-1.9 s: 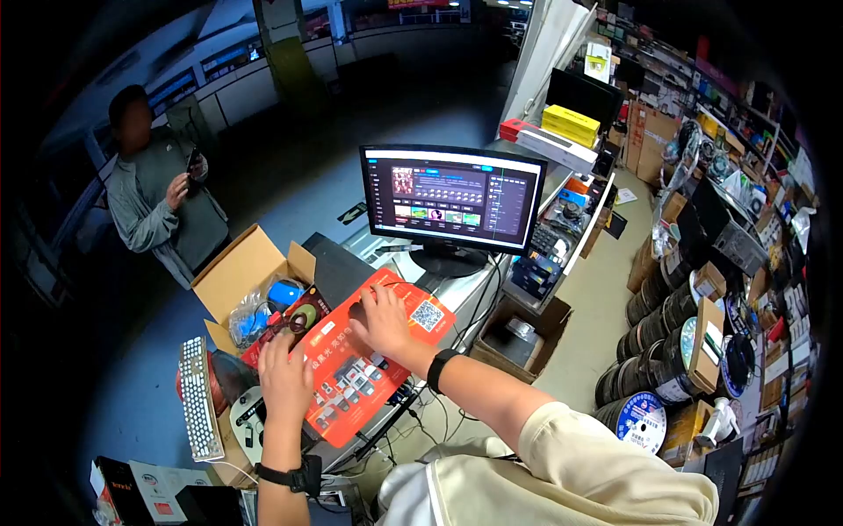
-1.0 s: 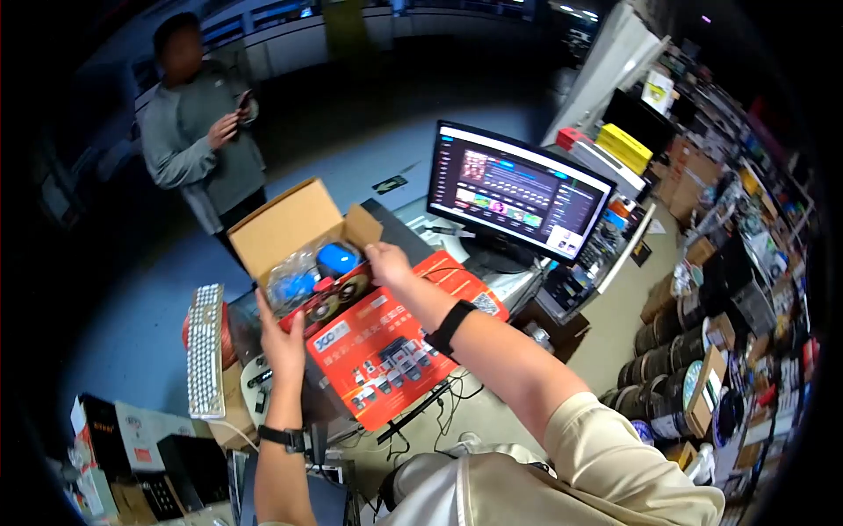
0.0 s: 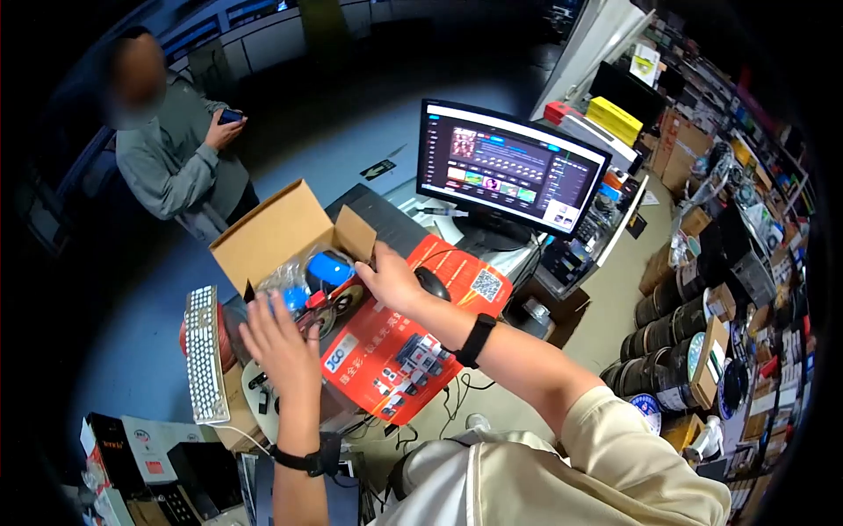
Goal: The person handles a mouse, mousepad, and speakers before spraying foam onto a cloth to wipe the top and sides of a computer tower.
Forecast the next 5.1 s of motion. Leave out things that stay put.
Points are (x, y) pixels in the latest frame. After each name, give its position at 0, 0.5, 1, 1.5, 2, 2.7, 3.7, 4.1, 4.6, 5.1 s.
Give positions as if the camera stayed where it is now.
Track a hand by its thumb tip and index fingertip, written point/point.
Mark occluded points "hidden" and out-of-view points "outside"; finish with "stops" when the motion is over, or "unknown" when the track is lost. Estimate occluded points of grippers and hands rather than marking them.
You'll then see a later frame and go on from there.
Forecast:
red printed mousepad with gray underside: (415, 331) (415, 331) (415, 331) (412, 331) (423, 335) (452, 300) (485, 291) (494, 281) (485, 303) (477, 309)
left hand: (313, 329)/(274, 292) (295, 316)/(298, 296) (327, 359)/(314, 321) (374, 427)/(370, 423) (403, 406)/(399, 411) (480, 335)/(471, 328) (424, 376)/(417, 362) (420, 390)/(403, 369) (416, 388)/(401, 367) (411, 392)/(397, 371)
right hand: (359, 265)/(370, 250) (339, 311)/(330, 283) (439, 315)/(439, 285) (478, 284)/(494, 262) (460, 287)/(457, 227) (482, 268)/(476, 265) (507, 258)/(497, 252) (521, 247)/(510, 240) (496, 271)/(486, 264) (489, 279)/(478, 272)

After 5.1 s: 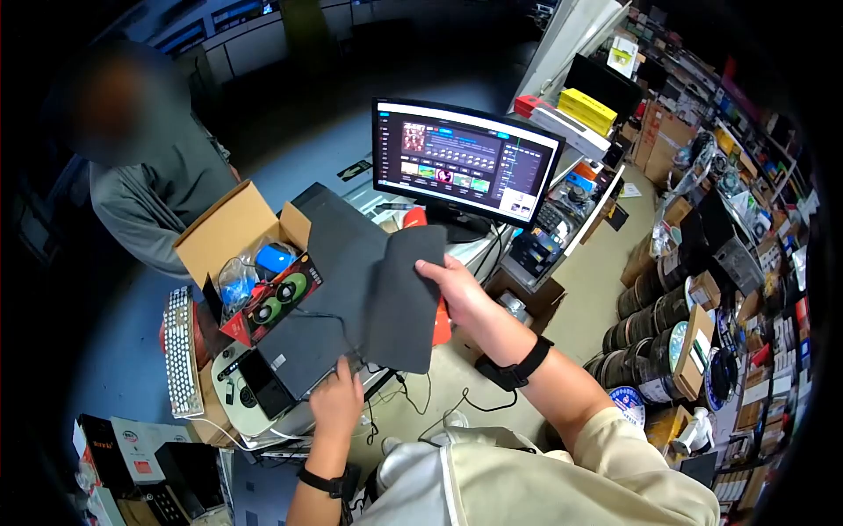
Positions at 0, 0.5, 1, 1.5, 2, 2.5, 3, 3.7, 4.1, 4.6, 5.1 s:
red printed mousepad with gray underside: (408, 295) (413, 295) (421, 303) (399, 271) (400, 267) (397, 265) (383, 254) (395, 268) (396, 276) (391, 254) (374, 254)
black wired mouse: hidden hidden hidden hidden hidden (384, 251) (384, 249) hidden hidden (420, 258) (422, 246)
left hand: (354, 378)/(339, 358) (349, 376)/(335, 359) (372, 390)/(352, 353) (377, 326)/(379, 281) (382, 305)/(380, 264) (366, 256)/(364, 228) (343, 243)/(363, 208) (368, 304)/(374, 292) (365, 273)/(349, 249) (360, 234)/(350, 225) (334, 237)/(332, 216)
right hand: (415, 263)/(408, 258) (426, 258)/(421, 252) (432, 273)/(428, 266) (403, 239)/(399, 235) (434, 234)/(423, 252) (422, 263)/(415, 253) (412, 269)/(411, 254) (448, 275)/(459, 247) (439, 276)/(444, 256) (448, 274)/(445, 272) (435, 275)/(439, 268)

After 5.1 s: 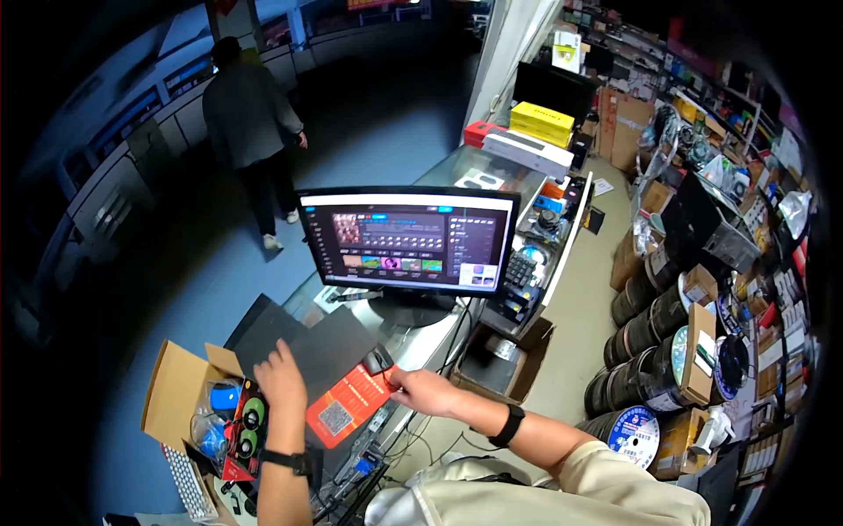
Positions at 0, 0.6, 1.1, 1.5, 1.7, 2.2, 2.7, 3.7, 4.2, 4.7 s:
red printed mousepad with gray underside: (332, 371) (333, 374) (338, 365) (312, 362) (310, 367) (310, 367) (310, 367) (317, 385) (316, 366) (317, 367)
black wired mouse: (377, 360) (387, 364) (399, 394) (386, 409) (371, 415) (329, 445) (381, 429) (337, 387) (350, 384) (319, 395)
left hand: (285, 368)/(278, 344) (331, 390)/(298, 355) (294, 353)/(287, 337) (336, 378)/(323, 346) (387, 432)/(356, 383) (348, 451)/(321, 429) (358, 442)/(338, 413) (345, 448)/(337, 450) (326, 398)/(310, 373) (331, 434)/(306, 408)
right hand: (393, 397)/(396, 385) (378, 384)/(379, 379) (404, 396)/(395, 389) (399, 400)/(393, 397) (386, 401)/(379, 399) (349, 433)/(340, 405) (372, 426)/(382, 397) (329, 399)/(344, 362) (342, 393)/(362, 358) (323, 403)/(321, 373)

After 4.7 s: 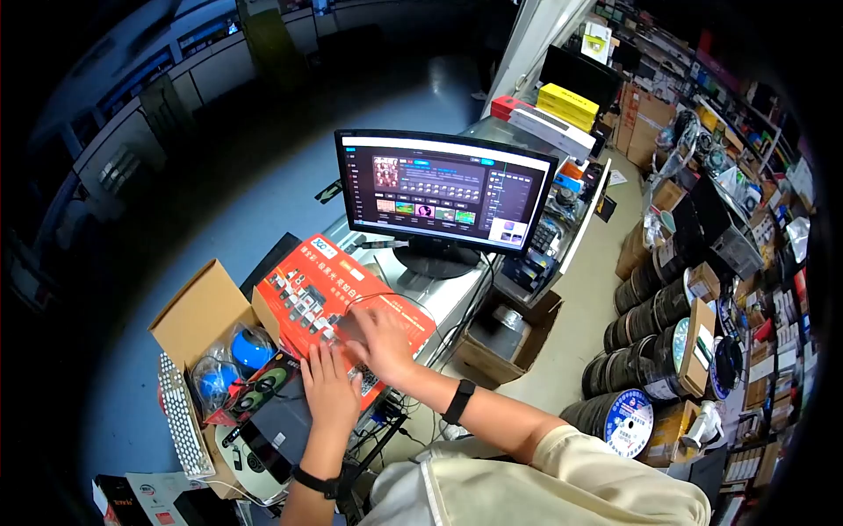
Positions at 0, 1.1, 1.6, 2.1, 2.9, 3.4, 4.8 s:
black wired mouse: (350, 333) (342, 348) (341, 347) (342, 346) (340, 337) (342, 340) (351, 339)
left hand: (357, 376)/(333, 348) (353, 392)/(334, 366) (353, 392)/(333, 367) unknown
right hand: (353, 342)/(355, 308) (348, 364)/(335, 342) (349, 363)/(336, 343) (349, 363)/(335, 342) (347, 359)/(338, 336) (347, 358)/(343, 323) (412, 407)/(410, 402)

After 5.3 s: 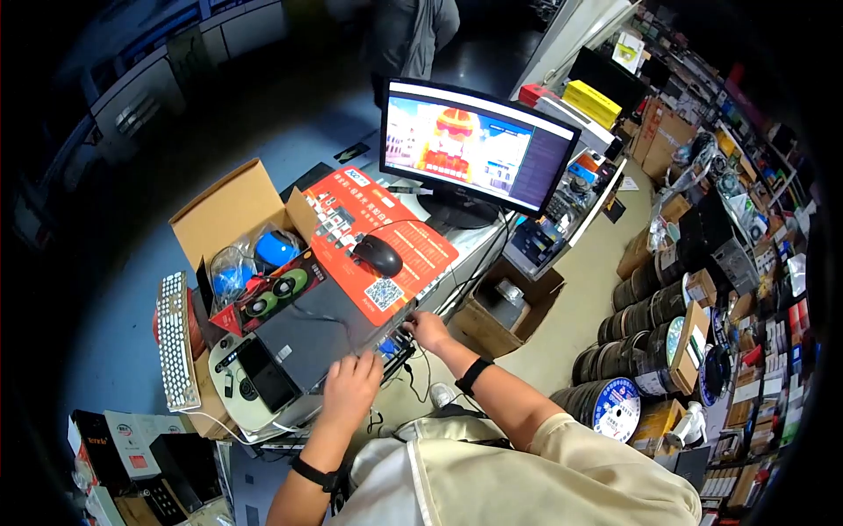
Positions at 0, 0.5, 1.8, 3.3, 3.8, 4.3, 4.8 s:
left hand: (374, 377)/(375, 361) (375, 355)/(369, 324) (380, 359)/(368, 324) (378, 356)/(367, 325) (375, 354)/(366, 325) unknown
right hand: (403, 325)/(407, 320) (403, 323)/(410, 319) (402, 327)/(410, 321) (415, 344)/(416, 344) (369, 281)/(363, 250) (366, 271)/(358, 245) (368, 269)/(360, 244)

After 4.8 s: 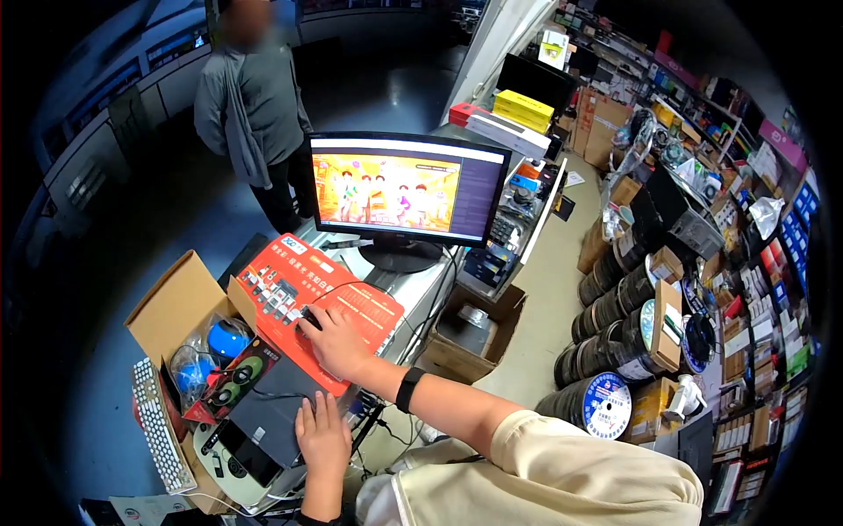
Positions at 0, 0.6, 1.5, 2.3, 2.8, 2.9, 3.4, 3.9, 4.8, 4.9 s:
small black and silver USB drive: (217, 466) (217, 466) (212, 465) (280, 379) (301, 241) (290, 238) (258, 230) (235, 158) hidden hidden
left hand: (342, 421)/(328, 398) (344, 420)/(329, 398) (221, 475)/(211, 472) (278, 395)/(255, 364) (342, 384)/(315, 353) (341, 385)/(314, 355) (343, 387)/(317, 363) (345, 387)/(319, 365) (337, 405)/(315, 371) (337, 406)/(316, 372)
right hand: (318, 343)/(304, 320) (317, 339)/(306, 322) (275, 435)/(246, 424) (302, 374)/(305, 371) (317, 249)/(318, 251) (304, 243)/(306, 246) (270, 235)/(271, 239) (268, 270)/(272, 268) (325, 338)/(315, 315) (323, 337)/(314, 315)

